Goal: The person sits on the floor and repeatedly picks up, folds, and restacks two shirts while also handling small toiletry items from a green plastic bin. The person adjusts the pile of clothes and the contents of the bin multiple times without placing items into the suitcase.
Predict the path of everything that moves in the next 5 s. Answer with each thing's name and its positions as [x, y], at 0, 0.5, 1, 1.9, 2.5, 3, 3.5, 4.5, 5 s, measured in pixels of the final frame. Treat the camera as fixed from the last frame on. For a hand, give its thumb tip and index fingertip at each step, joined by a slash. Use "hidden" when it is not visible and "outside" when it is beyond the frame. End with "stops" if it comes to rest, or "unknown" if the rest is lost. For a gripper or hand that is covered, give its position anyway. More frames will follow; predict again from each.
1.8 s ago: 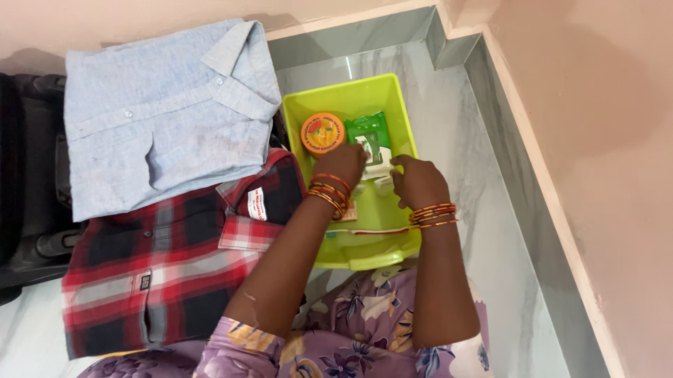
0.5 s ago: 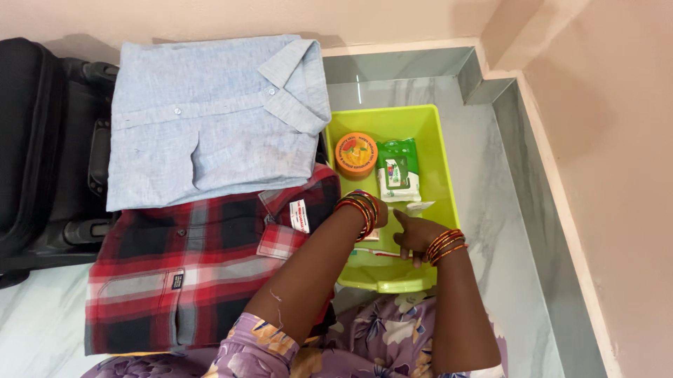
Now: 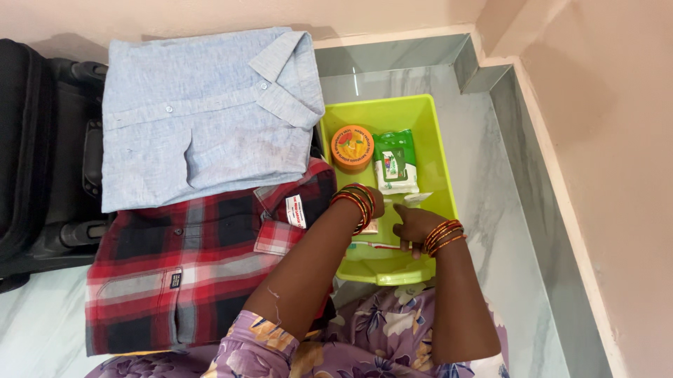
left hand: [379, 209]/[371, 209] [380, 172]/[370, 132] [364, 167]/[360, 163] [369, 138]/[346, 120] [369, 139]/[347, 122] [405, 131]/[398, 142] [399, 139]/[386, 155] [398, 136]/[387, 147] [400, 132]/[386, 142]
right hand: [394, 230]/[395, 208] [370, 202]/[365, 197] [352, 199]/[358, 173] [377, 133]/[369, 132] [386, 123]/[378, 124] [417, 131]/[409, 138] [407, 132]/[408, 140] [411, 128]/[401, 138] [414, 124]/[409, 132]

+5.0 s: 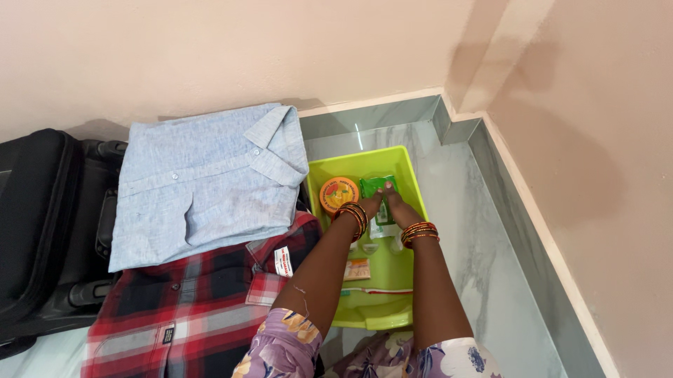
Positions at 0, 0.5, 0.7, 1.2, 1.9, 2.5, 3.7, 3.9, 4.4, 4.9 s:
left hand: [382, 190]/[373, 200] [396, 244]/[385, 227] [379, 319]/[375, 302] [372, 343]/[371, 321] [394, 244]/[391, 225] [395, 249]/[391, 229] [355, 243]/[363, 240] [356, 241]/[365, 240] [353, 249]/[362, 242] [333, 241]/[337, 231]
right hand: [389, 184]/[389, 189] [397, 219]/[404, 205] [417, 244]/[425, 228] [425, 261]/[426, 244] [399, 242]/[407, 234] [396, 247]/[405, 238] [375, 270]/[371, 249] [375, 271]/[374, 247] [377, 264]/[374, 242] [359, 253]/[350, 223]

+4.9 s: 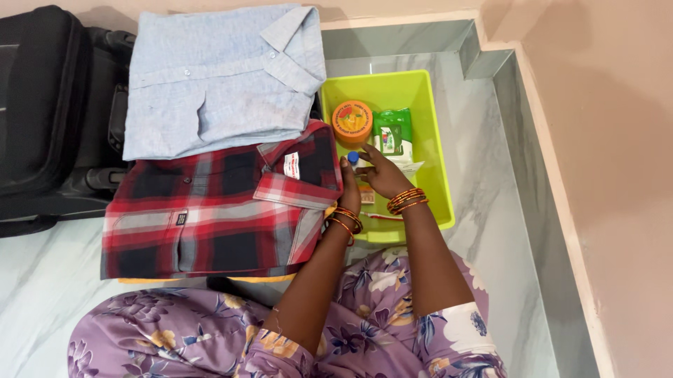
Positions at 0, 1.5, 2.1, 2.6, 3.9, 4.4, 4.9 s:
red and black plaid shirt: [219, 209] [219, 209] [219, 209] [219, 209] [235, 198] [235, 195] [239, 193]
left hand: [345, 163]/[348, 157] [370, 208]/[355, 194] [381, 261]/[373, 226] [362, 281]/[360, 236] [146, 219]/[147, 219] [136, 215]/[147, 219] [141, 212]/[151, 212]
right hand: [371, 175]/[365, 144] [385, 205]/[370, 198] [379, 211]/[379, 212] [370, 217]/[381, 220] [249, 273]/[225, 231] [275, 255]/[242, 227] [272, 266]/[246, 233]

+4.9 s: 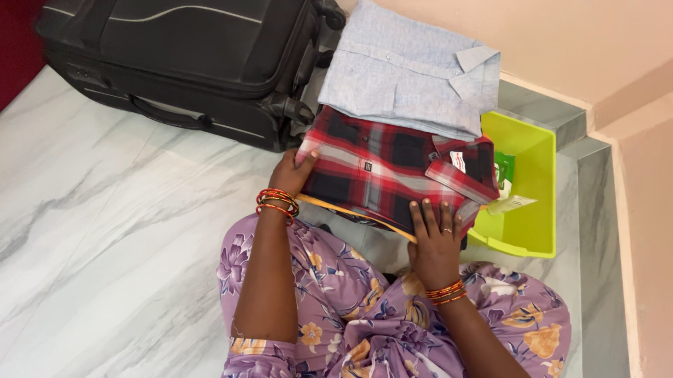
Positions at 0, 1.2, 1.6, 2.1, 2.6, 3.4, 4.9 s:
red and black plaid shirt: [395, 171] [406, 176] [406, 177] [405, 175] [407, 177] [417, 168] [394, 170]
left hand: [313, 153]/[303, 156] [326, 168]/[322, 145] [326, 170]/[325, 147] [327, 173]/[326, 151] [326, 174]/[326, 150] [334, 166]/[337, 146] [304, 160]/[304, 167]
right hand: [414, 240]/[414, 204] [328, 124]/[339, 124] [324, 138]/[333, 126] [327, 129]/[332, 122] [336, 139]/[340, 133] [330, 139]/[338, 134] [324, 91]/[315, 89]

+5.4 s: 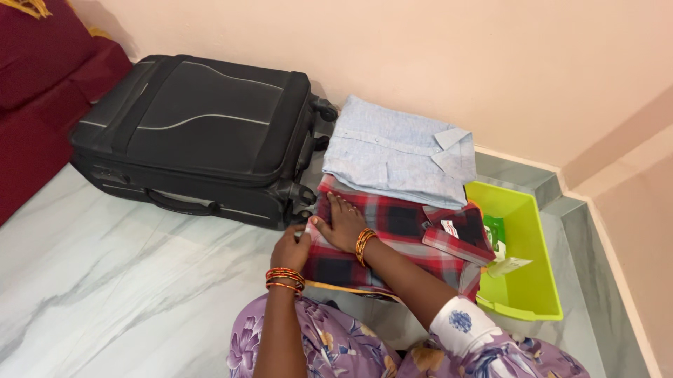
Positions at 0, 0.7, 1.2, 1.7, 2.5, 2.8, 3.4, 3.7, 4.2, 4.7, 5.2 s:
red and black plaid shirt: [393, 239] [391, 248] [385, 245] [390, 250] [382, 252] [385, 249] [394, 252] [390, 253] [386, 249] stops
left hand: [308, 236]/[303, 235] [305, 231]/[301, 227] [300, 231]/[294, 236] [298, 246]/[294, 226] [345, 229]/[333, 200] [338, 228]/[322, 195] [383, 308]/[382, 256] [351, 287]/[376, 259] [358, 310]/[373, 260] [345, 181]/[349, 159] [323, 178]/[323, 164]
right hand: [313, 221]/[332, 192] [424, 323]/[426, 269] [461, 319]/[453, 290] [446, 342]/[459, 306] [421, 253]/[434, 228] [454, 261]/[466, 237] [399, 315]/[412, 267] [431, 311]/[422, 278] [440, 338]/[447, 290] [422, 216]/[442, 175] [437, 196]/[436, 183]

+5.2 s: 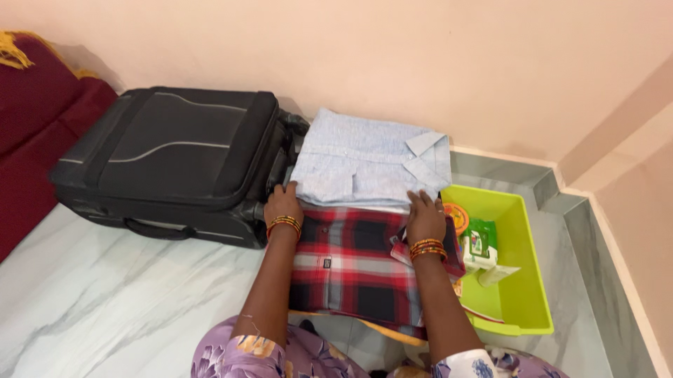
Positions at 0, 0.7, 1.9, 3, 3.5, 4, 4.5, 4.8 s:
left hand: [294, 199]/[293, 184] [283, 200]/[285, 193] [314, 221]/[301, 199] [307, 268]/[282, 241] [277, 267]/[249, 248] [404, 243]/[393, 211] [418, 231]/[420, 217] [409, 232]/[417, 223]
right hand: [412, 206]/[410, 193] [418, 214]/[416, 212] [408, 231]/[433, 212] [406, 314]/[419, 284] [426, 307]/[450, 280] [457, 239]/[473, 218] [449, 212]/[444, 192] [444, 211]/[443, 188]

